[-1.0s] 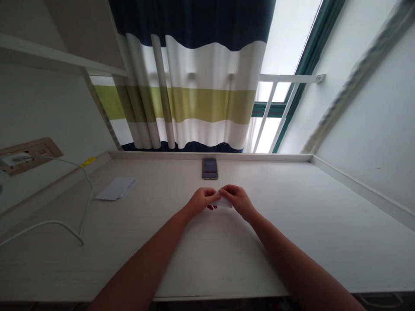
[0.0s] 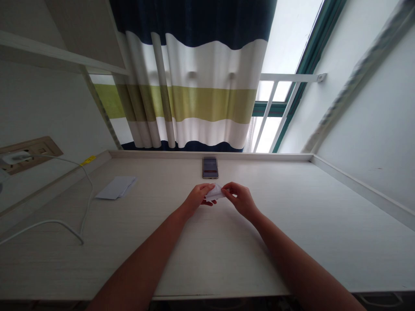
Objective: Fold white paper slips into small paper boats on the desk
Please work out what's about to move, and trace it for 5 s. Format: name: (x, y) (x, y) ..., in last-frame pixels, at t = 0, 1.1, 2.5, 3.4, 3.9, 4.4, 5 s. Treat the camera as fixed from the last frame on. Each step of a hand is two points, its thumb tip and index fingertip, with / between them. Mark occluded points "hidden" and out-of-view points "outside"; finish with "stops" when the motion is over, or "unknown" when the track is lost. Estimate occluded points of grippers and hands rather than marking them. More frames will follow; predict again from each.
folded white paper slip: (215, 194) (217, 190) (219, 186) stops
right hand: (222, 191)/(222, 192) (224, 188)/(222, 185) (224, 189)/(223, 186) (223, 192)/(222, 185) (225, 190)/(224, 185) stops

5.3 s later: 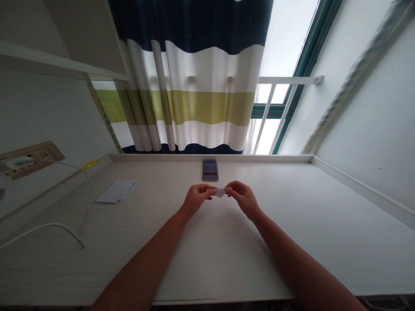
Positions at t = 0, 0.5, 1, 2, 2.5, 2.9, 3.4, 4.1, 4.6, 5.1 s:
right hand: (225, 189)/(226, 190) (221, 192)/(222, 192) (224, 189)/(225, 190) (232, 183)/(227, 185) (228, 186)/(224, 189) (223, 192)/(225, 187) stops

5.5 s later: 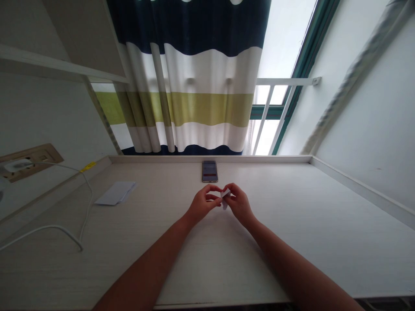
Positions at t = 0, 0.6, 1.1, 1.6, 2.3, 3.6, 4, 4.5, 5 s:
left hand: (223, 200)/(221, 192) (220, 196)/(218, 188) (214, 196)/(216, 185) (219, 193)/(217, 185) (221, 195)/(220, 192) (221, 195)/(219, 196) (222, 197)/(220, 196) (218, 192)/(215, 194) (220, 195)/(219, 194)

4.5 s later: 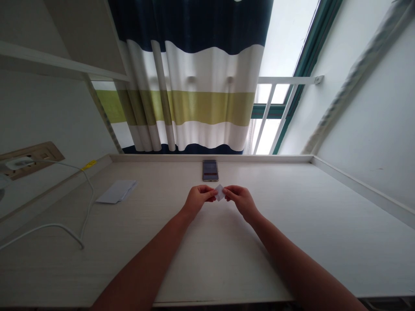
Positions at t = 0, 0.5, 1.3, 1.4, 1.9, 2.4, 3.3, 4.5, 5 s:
left hand: (219, 192)/(216, 193) (220, 194)/(219, 193) (219, 193)/(216, 191) (219, 193)/(216, 191) (219, 194)/(215, 191) (218, 194)/(214, 191) (218, 195)/(215, 193) (217, 190)/(216, 184) (216, 191)/(215, 186)

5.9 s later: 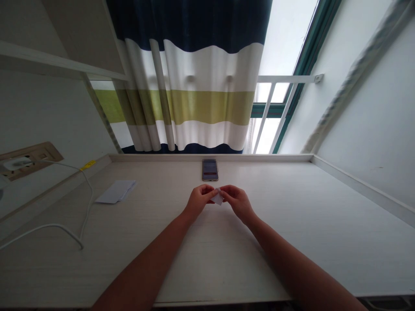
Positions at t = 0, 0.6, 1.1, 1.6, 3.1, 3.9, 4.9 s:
right hand: (220, 191)/(218, 191) (220, 193)/(221, 195) (219, 195)/(220, 196) (219, 196)/(219, 197) (221, 191)/(223, 191) (221, 193)/(223, 189) (222, 195)/(228, 192)

